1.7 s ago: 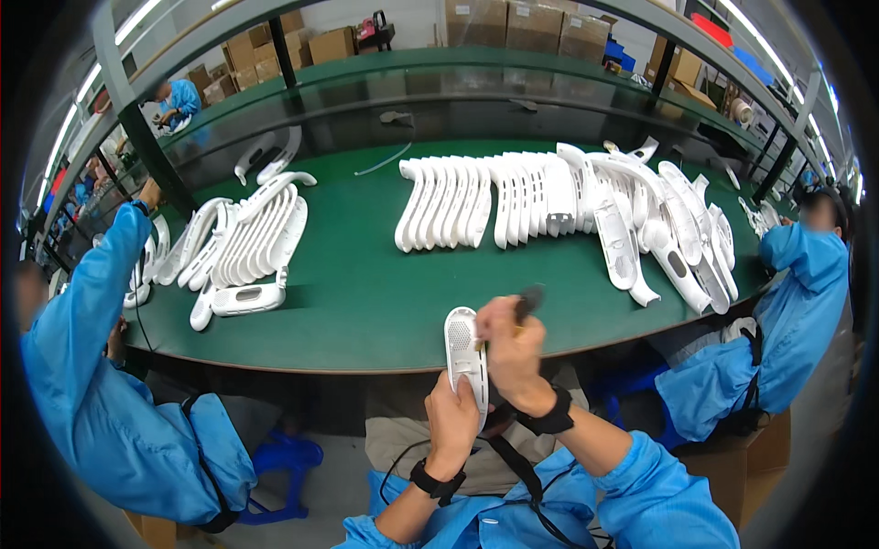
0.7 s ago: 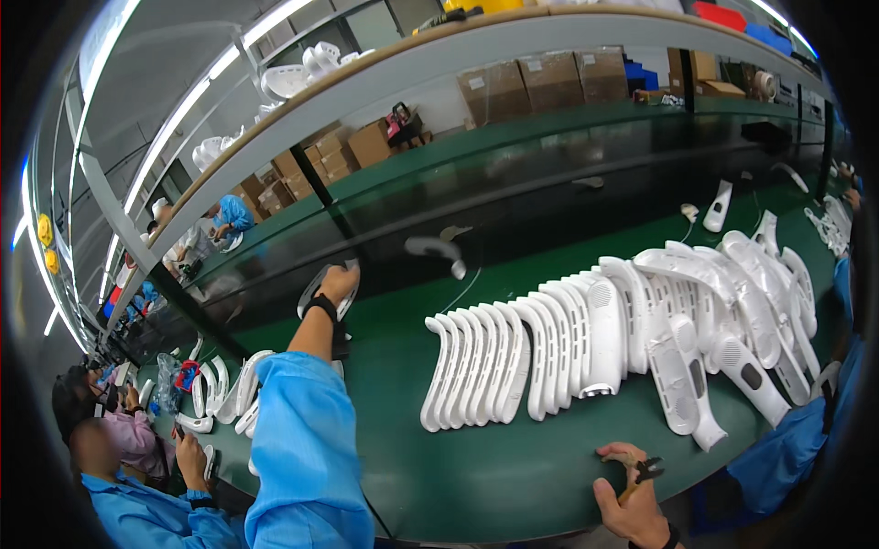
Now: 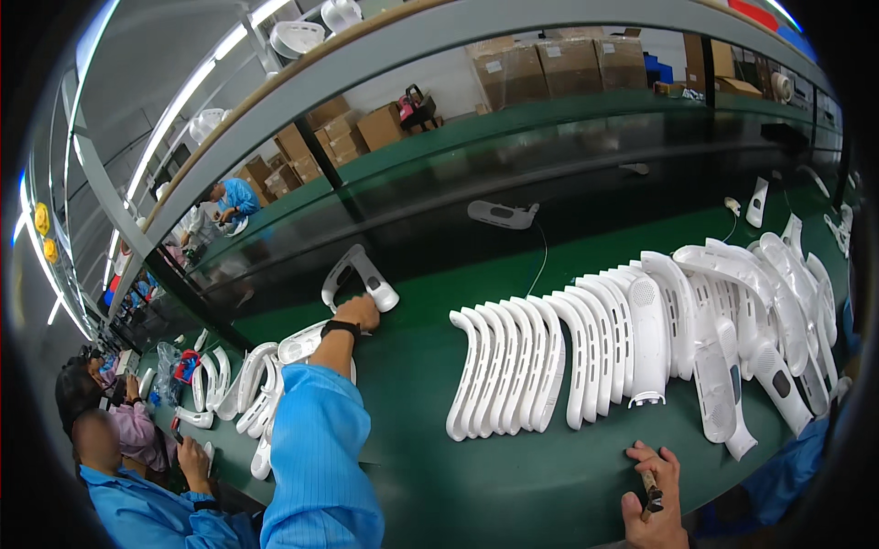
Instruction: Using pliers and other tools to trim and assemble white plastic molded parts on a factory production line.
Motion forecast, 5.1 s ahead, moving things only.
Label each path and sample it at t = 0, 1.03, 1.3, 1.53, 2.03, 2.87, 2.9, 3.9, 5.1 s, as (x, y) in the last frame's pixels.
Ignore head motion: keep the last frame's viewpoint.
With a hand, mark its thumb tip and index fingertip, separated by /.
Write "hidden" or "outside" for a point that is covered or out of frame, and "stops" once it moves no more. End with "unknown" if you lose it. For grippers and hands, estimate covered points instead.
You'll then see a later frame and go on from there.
yellow-handled cutting pliers: (651, 494) (646, 493) (650, 491) (642, 485) (643, 507) outside outside outside outside
white plastic shell with grille: (371, 279) (390, 258) (406, 252) (407, 263) (486, 523) (546, 539) stops
left hand: (376, 310)/(366, 303) (445, 269)/(406, 266) (427, 273)/(409, 274) (402, 254)/(415, 259) (489, 544)/(500, 523) outside stops
right hand: (627, 491)/(638, 461) (626, 490)/(635, 463) (622, 495)/(635, 463) (622, 492)/(636, 463) (612, 531)/(630, 513) outside/(601, 538) outside/(601, 538) (597, 546)/(593, 531) outside

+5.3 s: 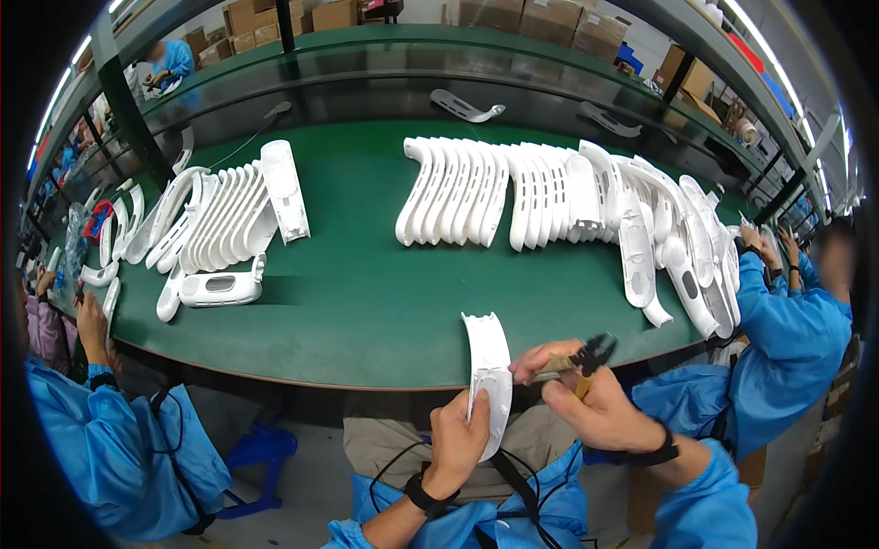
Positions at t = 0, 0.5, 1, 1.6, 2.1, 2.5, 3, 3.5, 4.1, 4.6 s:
yellow-handled cutting pliers: (580, 365) (540, 369) (527, 311) (535, 406) (529, 401) (528, 402) (524, 420) (528, 406) (529, 401) (530, 397)
right hand: (538, 384)/(527, 383) (493, 361)/(499, 376) (499, 317)/(498, 346) (538, 427)/(559, 400) (550, 416)/(557, 389) (548, 415)/(562, 397) (523, 414)/(527, 443) (533, 423)/(553, 392) (540, 416)/(555, 383) (560, 408)/(562, 381)

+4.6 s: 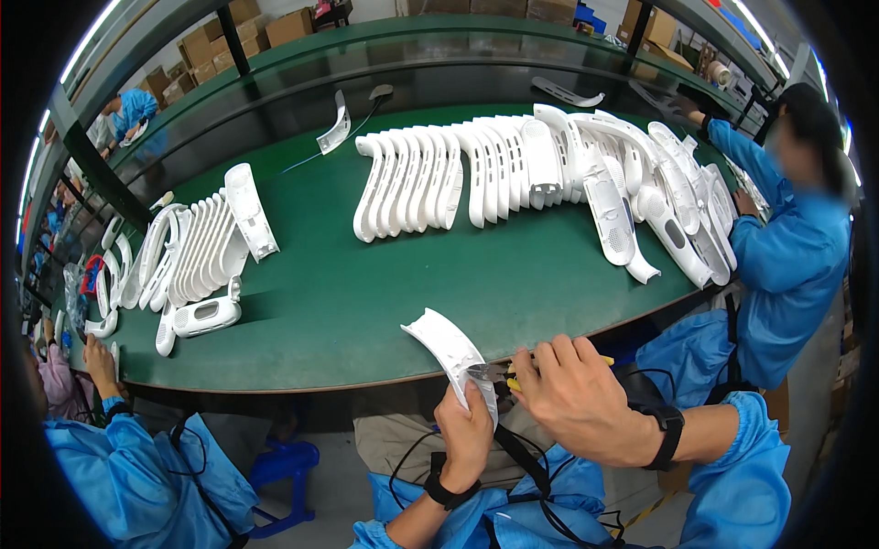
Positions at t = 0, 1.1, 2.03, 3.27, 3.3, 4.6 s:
yellow-handled cutting pliers: (508, 376) (509, 374) (568, 355) (546, 379) (551, 372) (516, 357)
white plastic shell with grille: (461, 360) (462, 356) (461, 365) (440, 381) (446, 380) (481, 376)
left hand: (470, 381)/(476, 379) (470, 380)/(476, 382) (469, 375)/(482, 374) (428, 384)/(435, 352) (420, 388)/(422, 353) (466, 380)/(462, 390)
right hand: (541, 384)/(539, 356) (545, 381)/(553, 367) (530, 353)/(520, 355) (513, 388)/(517, 367) (517, 384)/(520, 366) (547, 361)/(540, 341)

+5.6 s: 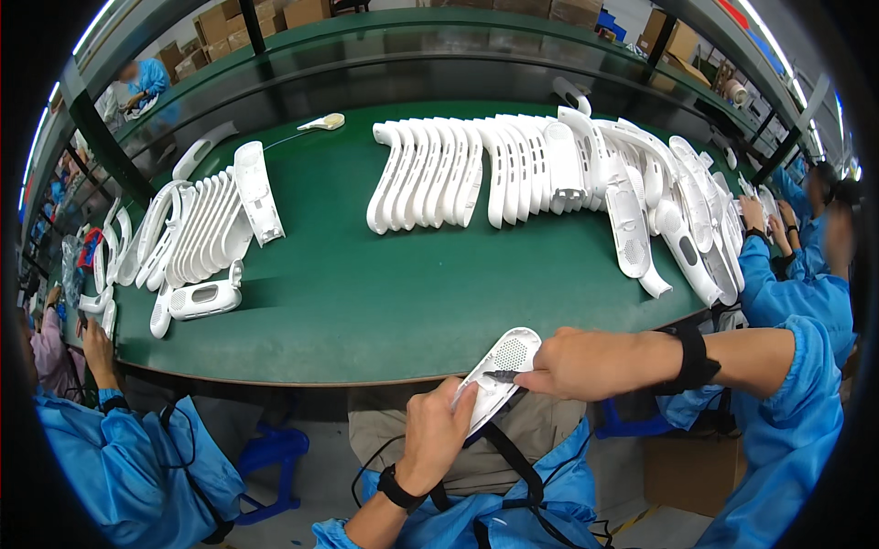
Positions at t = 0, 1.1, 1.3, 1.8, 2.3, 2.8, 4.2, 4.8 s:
yellow-handled cutting pliers: (522, 377) (515, 350) (521, 354) (529, 325) (522, 343) (509, 341) (505, 374) (500, 373)
white plastic shell with grille: (490, 382) (489, 394) (496, 393) (498, 390) (497, 391) (495, 396) (468, 369) (467, 369)
left hand: (474, 385)/(463, 399) (476, 382)/(469, 391) (477, 383)/(470, 393) (478, 384)/(471, 391) (476, 382)/(470, 391) (475, 384)/(469, 392) (469, 388)/(470, 379) (466, 388)/(464, 382)
right hand: (522, 381)/(558, 380) (470, 342)/(485, 368) (473, 343)/(486, 371) (492, 314)/(494, 351) (473, 341)/(494, 366) (462, 343)/(485, 364) (546, 385)/(535, 352) (543, 374)/(549, 364)

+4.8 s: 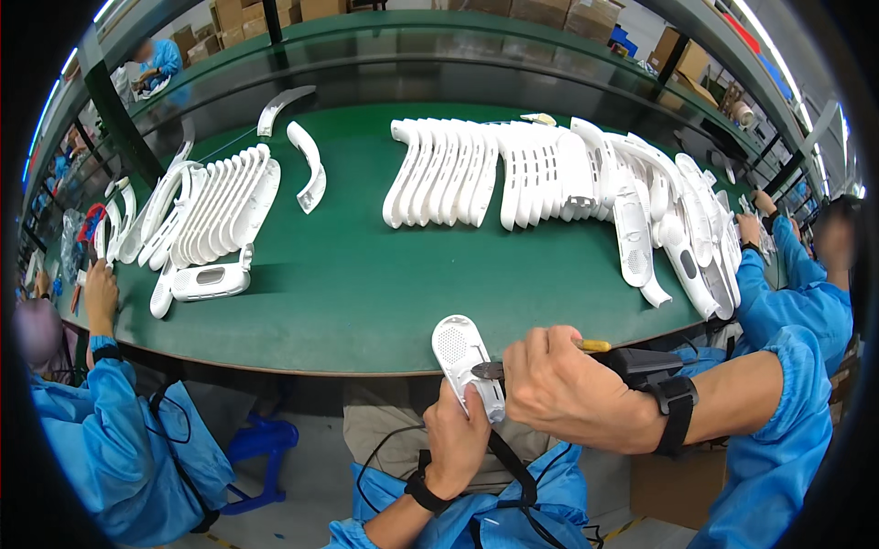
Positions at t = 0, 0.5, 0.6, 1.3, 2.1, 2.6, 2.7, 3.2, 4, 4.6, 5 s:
yellow-handled cutting pliers: (508, 369) (518, 374) (521, 372) (500, 310) (495, 286) (573, 302) (561, 309) (546, 320) (553, 315) stops
white plastic shell with grille: (468, 368) (473, 362) (467, 365) (464, 364) (465, 364) (468, 208) (462, 166) (567, 60) stops
curved white plastic shell: (277, 106) (277, 106) (277, 106) (277, 106) (277, 106) (277, 106) (277, 106) (422, 76) (499, 31) (568, 60) (568, 60)
curved white plastic shell: (184, 143) (184, 143) (184, 143) (184, 143) (184, 143) (184, 143) (184, 143) (184, 143) (184, 143) (184, 143) (356, 83)
left hand: (471, 385)/(468, 379) (463, 376)/(467, 376) (460, 376)/(464, 375) (458, 377)/(455, 382) (457, 371)/(451, 376) (439, 230)/(440, 199) (445, 176)/(447, 154) (410, 72)/(391, 73) (417, 86)/(410, 58) (353, 99)/(337, 87) (323, 136)/(305, 120)
right hand: (549, 372)/(556, 362) (513, 376)/(544, 388) (518, 376)/(549, 396) (471, 310)/(463, 332) (471, 285)/(468, 304) (558, 318)/(571, 281) (550, 325)/(568, 283) (538, 337)/(562, 286) (544, 330)/(567, 284) (540, 335)/(562, 288) (540, 339)/(563, 290)

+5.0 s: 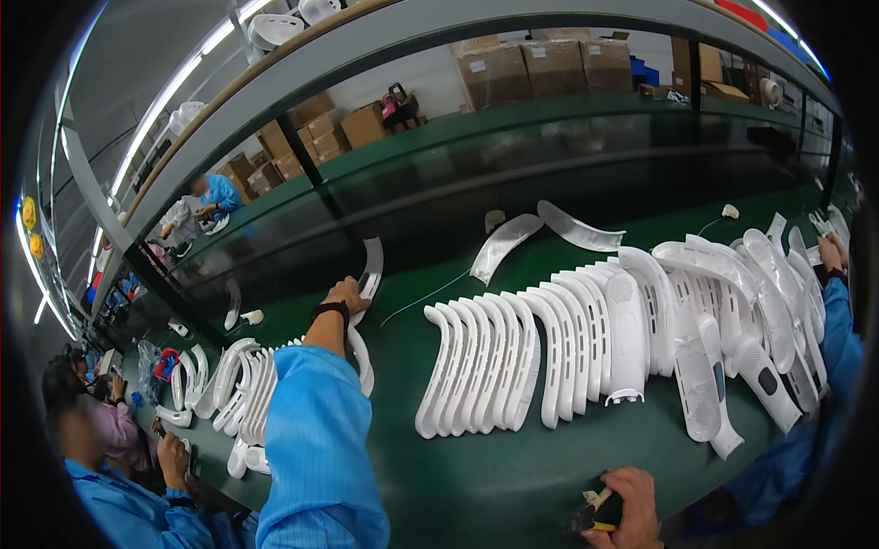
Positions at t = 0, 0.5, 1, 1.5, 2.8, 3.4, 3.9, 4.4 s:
yellow-handled cutting pliers: (595, 512) (590, 512) (595, 515) (629, 495) outside outside stops
curved white plastic shell: (371, 272) (382, 266) (396, 264) (386, 193) outside stops
left hand: (368, 303)/(349, 286) (387, 279)/(377, 253) (394, 273)/(406, 252) (388, 222)/(382, 194) outside outside stops
right hand: (578, 531)/(610, 477) (577, 529)/(610, 476) (577, 534)/(610, 479) (605, 511)/(617, 479) outside outside/(586, 548) outside outside

